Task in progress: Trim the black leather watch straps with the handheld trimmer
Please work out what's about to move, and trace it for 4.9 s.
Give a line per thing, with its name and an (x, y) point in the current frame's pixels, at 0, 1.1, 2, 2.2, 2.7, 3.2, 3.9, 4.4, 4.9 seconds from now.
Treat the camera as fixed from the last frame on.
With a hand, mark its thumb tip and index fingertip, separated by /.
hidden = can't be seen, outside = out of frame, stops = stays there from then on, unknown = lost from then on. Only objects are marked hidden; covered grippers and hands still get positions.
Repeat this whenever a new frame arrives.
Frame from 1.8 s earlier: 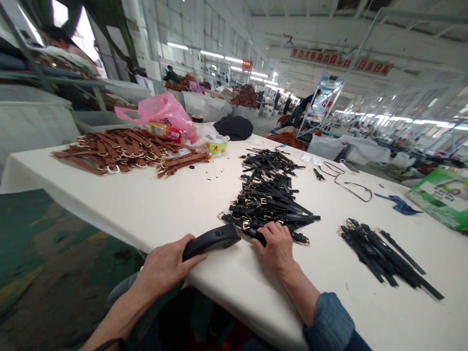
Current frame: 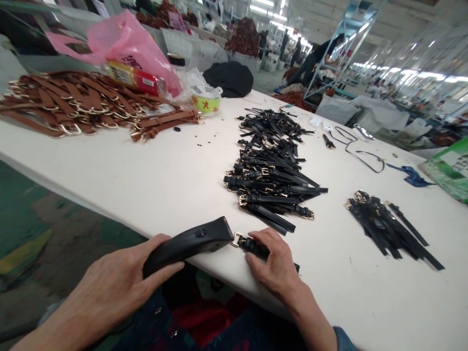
black handheld trimmer: (189, 245) (199, 247) (207, 241) (207, 240) (208, 241) (208, 240) (208, 242) (201, 243) (210, 231)
left hand: (177, 262)/(170, 251) (186, 262)/(180, 254) (195, 255)/(181, 250) (194, 254)/(180, 249) (194, 255)/(179, 251) (195, 255)/(182, 250) (194, 256)/(181, 252) (183, 256)/(175, 247) (195, 240)/(192, 231)
right hand: (252, 252)/(246, 240) (245, 248)/(243, 235) (254, 253)/(251, 244) (251, 252)/(254, 250) (252, 254)/(248, 247) (264, 258)/(260, 250) (255, 254)/(254, 257) (254, 240)/(255, 246) (256, 237)/(253, 245)

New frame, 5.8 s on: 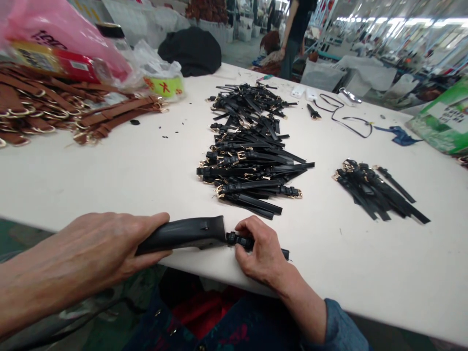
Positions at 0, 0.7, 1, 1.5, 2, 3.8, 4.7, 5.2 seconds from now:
black handheld trimmer: (183, 234) (183, 241) (201, 223) (183, 238) (193, 230) (213, 238) (216, 237) (210, 227)
black leather strap with gold buckle: (252, 245) (251, 243) (251, 244) (251, 244) (250, 244) (260, 244) stops
left hand: (167, 245)/(159, 235) (164, 255)/(157, 244) (186, 238)/(177, 227) (166, 253)/(155, 245) (179, 245)/(167, 240) (185, 251)/(181, 239) (192, 250)/(184, 246) (190, 241)/(175, 234)
right hand: (241, 248)/(237, 236) (242, 247)/(238, 236) (243, 247)/(240, 233) (230, 241)/(231, 243) (245, 229)/(242, 237) (250, 230)/(246, 237) (249, 248)/(246, 239) (250, 247)/(247, 237)

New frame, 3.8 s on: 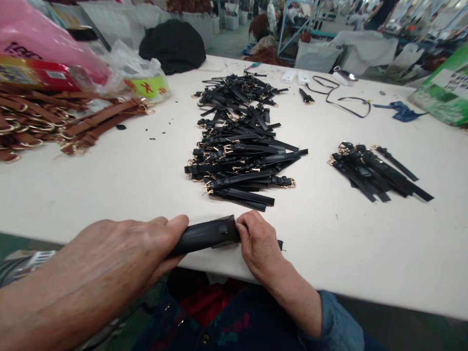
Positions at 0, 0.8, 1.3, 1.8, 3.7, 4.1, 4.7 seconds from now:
black handheld trimmer: (203, 235) (206, 234) (200, 224) hidden hidden (201, 246) (213, 228)
black leather strap with gold buckle: (252, 237) (252, 238) (255, 239) (256, 239) (250, 247) (258, 244) (248, 244)
left hand: (174, 250)/(172, 239) (180, 249)/(174, 246) (179, 240)/(166, 234) unknown
right hand: (241, 224)/(238, 232) (242, 241)/(239, 233) (244, 241)/(240, 232) (243, 242)/(240, 233) (244, 248)/(242, 254) (250, 251)/(249, 236) (253, 266)/(245, 248)

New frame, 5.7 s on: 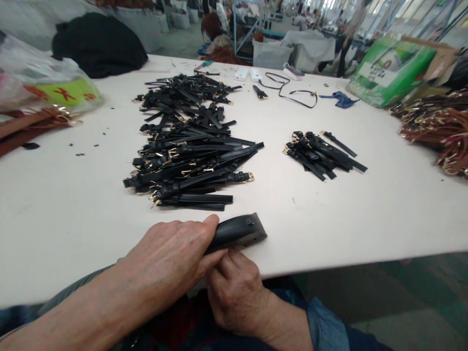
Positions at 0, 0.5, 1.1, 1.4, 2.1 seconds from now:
black handheld trimmer: (231, 232) (218, 221) (227, 230) (217, 228) (225, 229)
left hand: (220, 247)/(208, 237) (209, 238)/(194, 231) (216, 244)/(204, 234) (207, 241)/(193, 234) (216, 245)/(203, 233)

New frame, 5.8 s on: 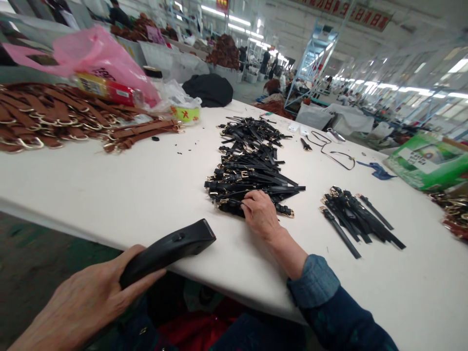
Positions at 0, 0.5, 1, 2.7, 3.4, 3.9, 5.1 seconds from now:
black handheld trimmer: hidden hidden (188, 262) (210, 251) (203, 235) (221, 244) hidden
black leather strap with gold buckle: (245, 207) (249, 258) (252, 258) (265, 258) (259, 258) (265, 258) (259, 262)
right hand: (242, 205)/(241, 208) (251, 262)/(234, 254) (237, 260)/(237, 251) (254, 263)/(253, 255) (253, 264)/(251, 256) (252, 260)/(251, 253) (244, 264)/(240, 260)

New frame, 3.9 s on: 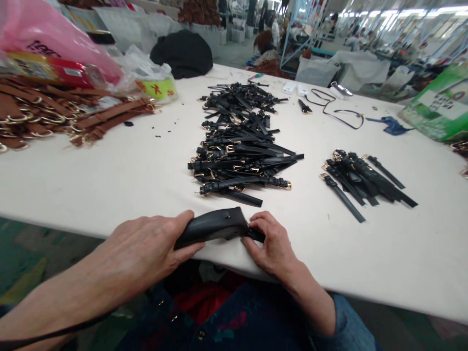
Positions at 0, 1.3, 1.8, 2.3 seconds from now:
right hand: (246, 237)/(245, 230) (237, 242)/(233, 238) (237, 244)/(235, 247) (237, 231)/(236, 237)

